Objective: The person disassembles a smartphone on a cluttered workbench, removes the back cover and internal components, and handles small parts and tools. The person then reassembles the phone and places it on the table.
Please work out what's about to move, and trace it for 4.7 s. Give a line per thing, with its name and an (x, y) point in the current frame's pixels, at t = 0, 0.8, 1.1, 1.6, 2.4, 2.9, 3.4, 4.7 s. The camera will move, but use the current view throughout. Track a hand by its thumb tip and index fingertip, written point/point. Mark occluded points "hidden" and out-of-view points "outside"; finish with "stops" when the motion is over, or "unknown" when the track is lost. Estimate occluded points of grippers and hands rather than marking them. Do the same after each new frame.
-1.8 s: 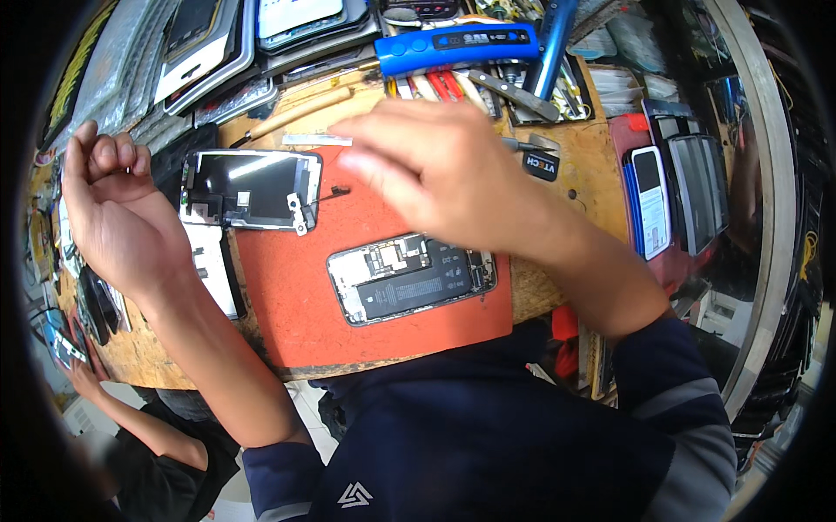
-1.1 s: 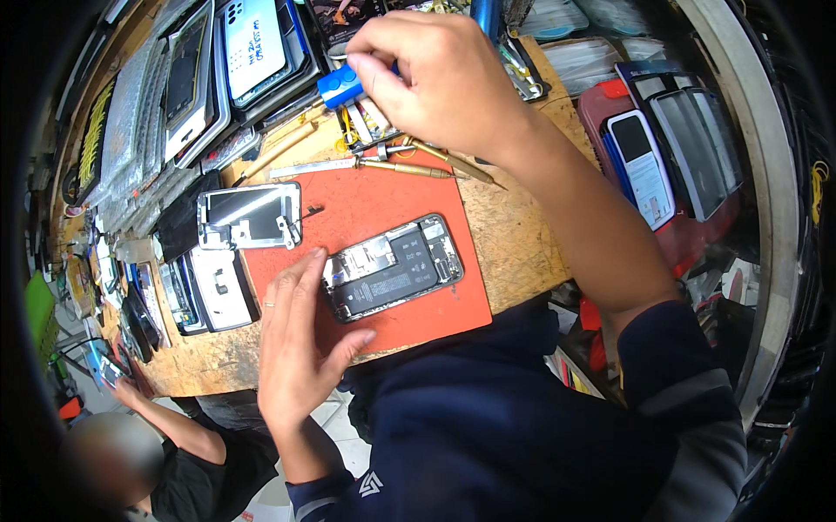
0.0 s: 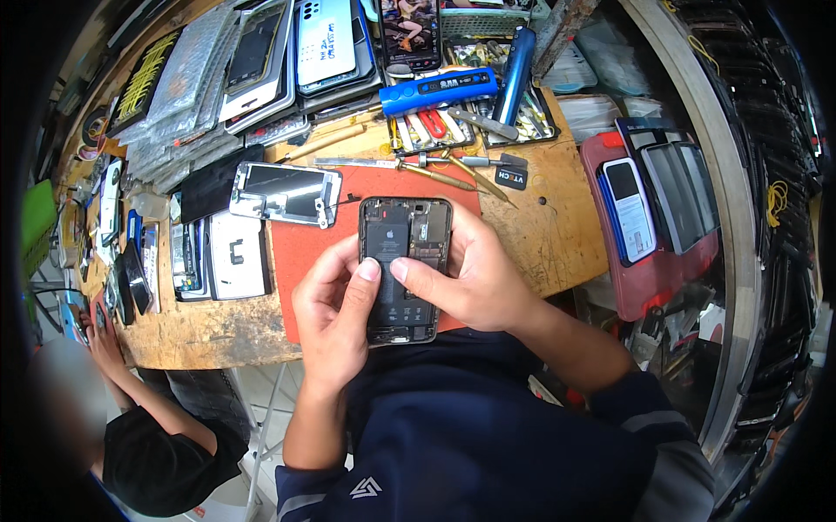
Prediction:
opened smartphone body with exposed battery: (404, 270) (402, 299) (397, 305) (379, 292) (387, 295) (385, 302) stops
left hand: (370, 261)/(374, 231) (358, 266)/(365, 300) (346, 266)/(351, 264) (323, 314)/(295, 280) (366, 344)/(347, 323) (263, 335)/(261, 333) (505, 312)/(500, 304) (630, 336)/(629, 323)
right hand: (396, 271)/(394, 231) (394, 309)/(403, 267) (385, 310)/(391, 275) (465, 150)/(468, 133) (508, 148)/(515, 132) (528, 129)/(532, 123) (475, 92)/(481, 93) (663, 494)/(669, 473)

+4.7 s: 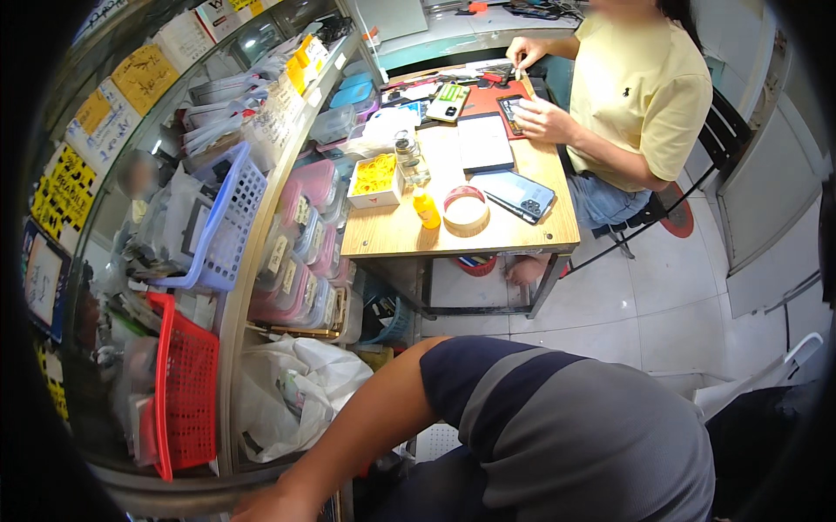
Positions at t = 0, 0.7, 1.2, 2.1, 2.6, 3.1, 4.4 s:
left hand: (312, 517)/(312, 519) (314, 510)/(313, 512) outside outside outside outside outside

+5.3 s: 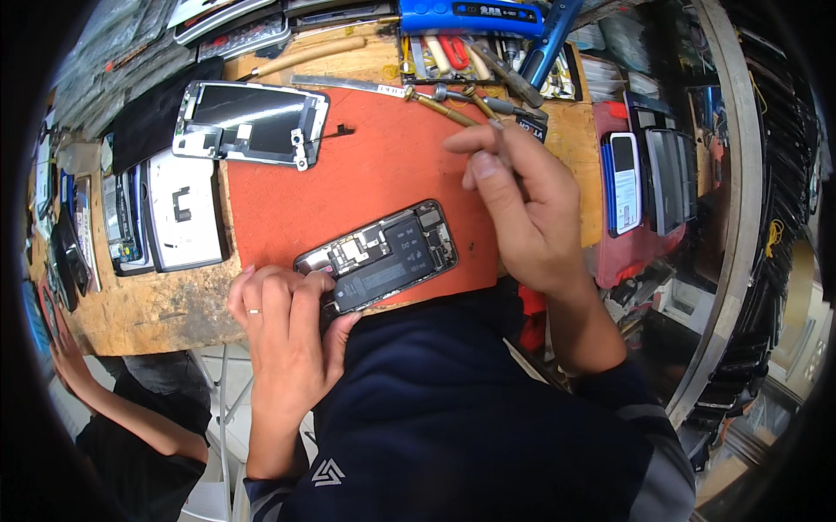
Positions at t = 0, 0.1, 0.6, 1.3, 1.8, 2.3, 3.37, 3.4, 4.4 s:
opened smartphone body with exposed battery: (376, 258) (378, 258) (370, 265) (383, 260) (384, 274) (410, 246) (461, 246) (462, 247) (439, 242)
thin flat metal pry tool: (507, 159) (485, 174) (390, 237) (422, 230) (417, 256) (472, 224) (521, 228) (521, 227) (478, 218)
left hand: (350, 316)/(323, 280) (350, 317)/(323, 281) (347, 317)/(313, 277) (328, 261)/(313, 244) (329, 265)/(309, 254) (395, 237)/(372, 173) (411, 205)/(409, 197) (412, 205)/(410, 196) (383, 167)/(369, 179)
right hand: (460, 176)/(453, 142) (436, 208)/(435, 149) (412, 298)/(391, 216) (422, 268)/(451, 235) (412, 275)/(444, 249) (410, 271)/(434, 241) (435, 210)/(450, 209) (436, 211)/(450, 209) (400, 229)/(408, 185)

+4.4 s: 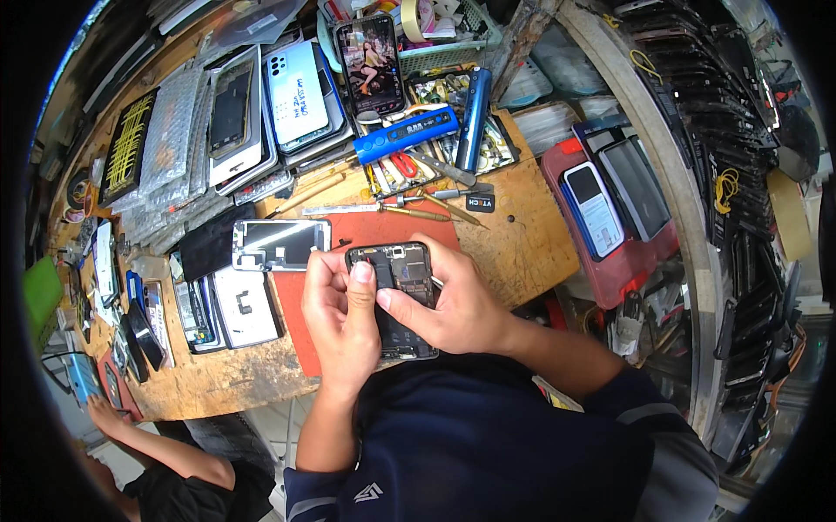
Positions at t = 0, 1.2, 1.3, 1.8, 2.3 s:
opened smartphone body with exposed battery: (393, 300) (424, 282) (424, 285) (380, 296) (394, 306)
thin flat metal pry tool: (438, 282) (483, 283) (483, 285) (443, 263) (430, 270)
left hand: (362, 263)/(359, 272) (388, 286)/(392, 256) (388, 287)/(391, 258) (367, 293)/(365, 282) (383, 306)/(371, 298)
right hand: (385, 299)/(385, 270) (412, 275)/(416, 260) (409, 279)/(415, 266) (396, 287)/(401, 278) (407, 295)/(422, 289)

